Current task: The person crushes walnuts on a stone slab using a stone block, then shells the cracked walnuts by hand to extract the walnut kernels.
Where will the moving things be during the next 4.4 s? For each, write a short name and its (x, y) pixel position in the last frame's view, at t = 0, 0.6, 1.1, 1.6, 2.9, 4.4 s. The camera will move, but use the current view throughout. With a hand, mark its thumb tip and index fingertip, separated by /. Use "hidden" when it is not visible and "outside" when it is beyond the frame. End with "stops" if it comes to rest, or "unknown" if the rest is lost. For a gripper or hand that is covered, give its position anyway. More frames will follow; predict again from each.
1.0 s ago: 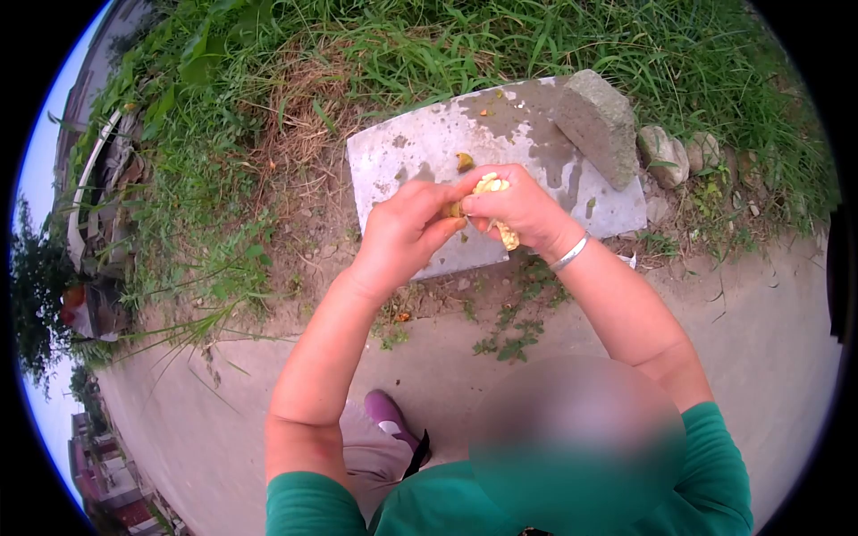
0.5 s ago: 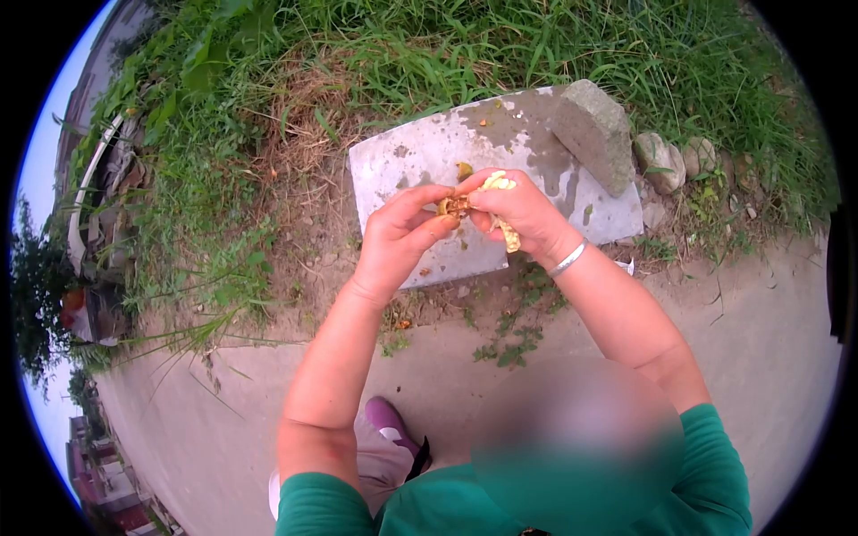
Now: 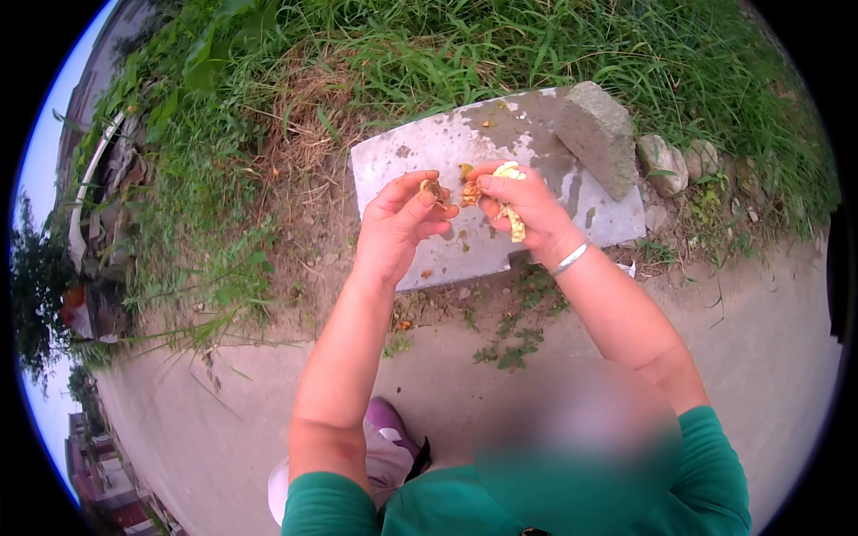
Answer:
bunch of pale walnut kernels: (511, 201) (521, 193) (490, 198) (485, 207) (547, 189) (569, 187)
cracked brown walnut: (471, 192) (489, 154) (458, 162) (457, 183) (525, 144) (549, 136)
small orange-brown walnut fragment: (404, 324) (404, 324) (406, 302) (409, 268) (542, 156) (568, 154)
left hand: (426, 191)/(430, 172) (355, 309)/(353, 310) (401, 327)/(403, 322) (414, 288)/(415, 270) (435, 240)/(428, 237) (447, 122)/(449, 113)
right hand: (487, 175)/(474, 174) (513, 152)/(480, 146) (485, 157)/(448, 158) (489, 153)/(454, 170) (550, 129)/(519, 132) (579, 123)/(545, 122)

